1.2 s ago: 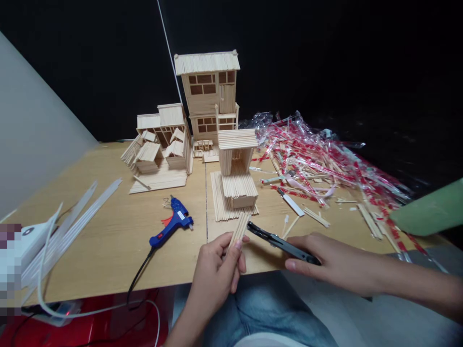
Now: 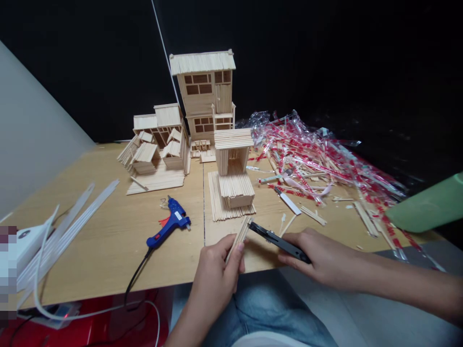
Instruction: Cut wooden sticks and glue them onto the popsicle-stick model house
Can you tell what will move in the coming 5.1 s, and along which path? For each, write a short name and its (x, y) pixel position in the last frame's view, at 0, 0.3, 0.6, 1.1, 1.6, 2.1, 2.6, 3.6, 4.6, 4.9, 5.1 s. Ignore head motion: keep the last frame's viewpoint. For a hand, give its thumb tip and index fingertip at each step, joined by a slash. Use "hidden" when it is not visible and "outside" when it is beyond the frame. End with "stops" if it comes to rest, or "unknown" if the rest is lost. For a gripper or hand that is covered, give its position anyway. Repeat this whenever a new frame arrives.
flat bundle of wooden sticks: (238, 240) (241, 245) (242, 241) (244, 243) (243, 242) (242, 240) (242, 239) (244, 240) (246, 242) stops
left hand: (244, 244)/(245, 261) (247, 247)/(252, 251) (247, 244)/(253, 246) (249, 247)/(255, 250) (249, 245)/(255, 250) (248, 245)/(254, 249) (248, 245)/(253, 249) (252, 246)/(258, 250) stops
right hand: (278, 256)/(287, 261) (278, 256)/(290, 262) (284, 267)/(292, 269) (289, 265)/(293, 261) (285, 264)/(293, 264) (284, 262)/(293, 262) (285, 261)/(297, 262) (280, 259)/(295, 265) (289, 268)/(289, 263) (289, 267)/(291, 262) (286, 264)/(291, 263)

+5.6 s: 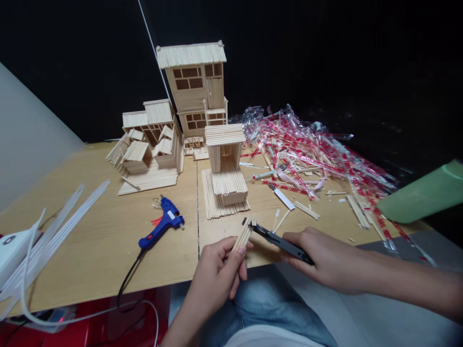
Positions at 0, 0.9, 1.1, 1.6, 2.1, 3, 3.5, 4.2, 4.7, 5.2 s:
black hand cutter: (284, 245) (288, 249) (288, 249) (288, 248) (291, 247) (291, 251) (290, 250) (289, 248) (292, 238) (282, 231)
flat bundle of wooden sticks: (241, 241) (246, 246) (247, 247) (247, 247) (248, 247) (248, 247) (249, 247) (250, 246) (250, 248) (240, 234)
left hand: (248, 245)/(254, 248) (252, 249)/(261, 254) (253, 249)/(261, 254) (254, 249)/(262, 253) (254, 249)/(261, 253) (254, 249)/(261, 254) (254, 251)/(262, 257) (257, 249)/(263, 255) (257, 252)/(263, 259) (246, 239)/(257, 236)
right hand: (280, 258)/(289, 261) (284, 271)/(288, 266) (284, 266)/(290, 268) (285, 265)/(295, 265) (289, 264)/(302, 265) (289, 272)/(293, 271) unknown

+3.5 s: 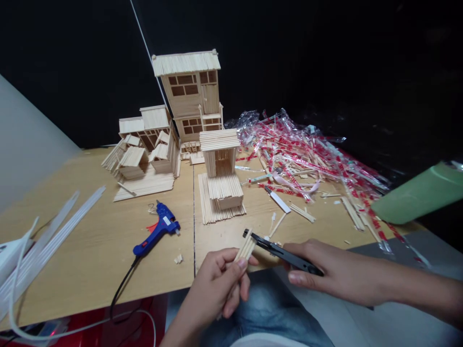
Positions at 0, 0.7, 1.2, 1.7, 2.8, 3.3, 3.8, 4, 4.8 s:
black hand cutter: (286, 254) (285, 252) (288, 242) (277, 236) (280, 209) (288, 230) (286, 237) (288, 240) (282, 242)
flat bundle of wooden sticks: (245, 253) (246, 251) (246, 253) (235, 240) (250, 236) (233, 217) (229, 217) (234, 222) (233, 234)
left hand: (250, 256)/(258, 262) (252, 254)/(259, 260) (252, 257)/(259, 264) (240, 244)/(252, 241) (232, 222)/(226, 226) (208, 222)/(200, 226) (205, 225)/(199, 232) (212, 231)/(203, 236) (234, 241)/(238, 247)

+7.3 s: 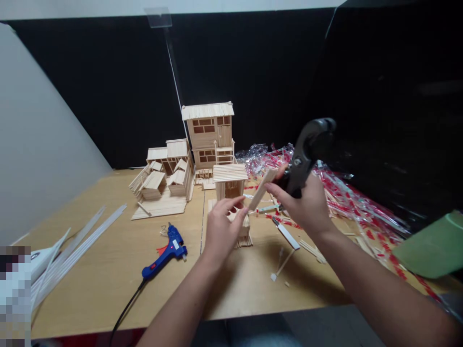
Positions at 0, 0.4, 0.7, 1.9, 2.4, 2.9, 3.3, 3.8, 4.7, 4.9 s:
black hand cutter: (304, 159) (265, 159) (257, 165) (260, 170) (258, 173) (260, 171) (258, 171) (261, 170) (252, 153) (253, 153)
flat bundle of wooden sticks: (260, 192) (244, 186) (240, 186) (239, 185) (241, 185) (240, 184) (240, 184) (238, 184) (241, 184) (242, 185)
left hand: (247, 209)/(248, 200) (233, 205)/(235, 202) (236, 200)/(240, 198) (236, 198)/(238, 199) (237, 198)/(239, 200) (237, 197)/(238, 200) (237, 195)/(237, 200) (236, 196)/(237, 199) (237, 191)/(238, 186) (238, 185)/(240, 185)
right hand: (266, 184)/(275, 183) (249, 181)/(254, 178) (244, 182)/(248, 180) (249, 186)/(251, 182) (247, 187)/(249, 183) (248, 187)/(248, 184) (247, 187)/(249, 183) (248, 184)/(251, 180) (245, 170)/(247, 168) (246, 170)/(248, 167)

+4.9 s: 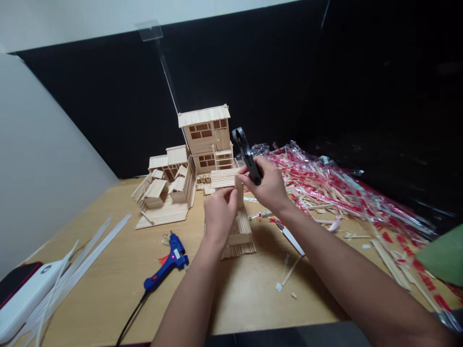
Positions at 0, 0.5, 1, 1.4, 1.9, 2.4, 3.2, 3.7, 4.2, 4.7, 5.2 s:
black hand cutter: (247, 157) (249, 156) (247, 157) (253, 156) (275, 218) (294, 286) (287, 275) (287, 275) (285, 276) (285, 280) (283, 281)
flat bundle of wooden sticks: (239, 191) (240, 190) (241, 191) (240, 189) (229, 252) (240, 264) (244, 252) (243, 253) stops
left hand: (235, 190)/(239, 190) (238, 188)/(239, 191) (240, 187)/(240, 193) (240, 190)/(241, 196) (238, 240)/(233, 251) (245, 261)/(240, 270) (247, 256)/(242, 268) (246, 256)/(242, 268) stops
right hand: (241, 175)/(244, 172) (242, 176)/(244, 172) (241, 176)/(244, 173) (243, 178)/(246, 173) (259, 240)/(266, 242) (287, 320)/(309, 323) (282, 299)/(304, 302) (281, 300)/(303, 304) (279, 300)/(303, 305) (280, 304)/(293, 305) (276, 308)/(296, 309)

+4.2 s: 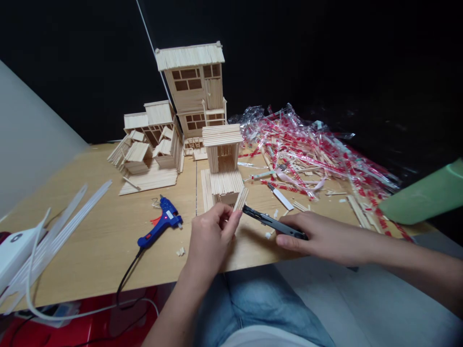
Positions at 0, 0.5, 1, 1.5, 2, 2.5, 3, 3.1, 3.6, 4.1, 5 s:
black hand cutter: (276, 225) (277, 227) (275, 228) (275, 226) (275, 227) (280, 224) (286, 223) (286, 223) (291, 224) (290, 230) (290, 229)
flat bundle of wooden sticks: (237, 208) (237, 209) (236, 209) (236, 208) (237, 209) (241, 212) (247, 208) (248, 208) (245, 211) (250, 217) (251, 215)
left hand: (240, 212)/(235, 223) (240, 212)/(235, 223) (240, 212)/(234, 224) (239, 212)/(234, 224) (240, 211)/(235, 223) (245, 221)/(245, 240) (249, 218)/(251, 237) (250, 220)/(252, 240) (252, 219)/(255, 237) (257, 223)/(257, 242) (257, 223)/(257, 241)
right hand: (272, 242)/(289, 245) (274, 245)/(281, 246) (270, 248)/(283, 249) (271, 246)/(290, 249) (268, 244)/(285, 245) (271, 239)/(285, 238) (274, 236)/(292, 236) (274, 236)/(292, 238) (287, 237)/(298, 246) (285, 242)/(301, 250) (281, 241)/(300, 248)

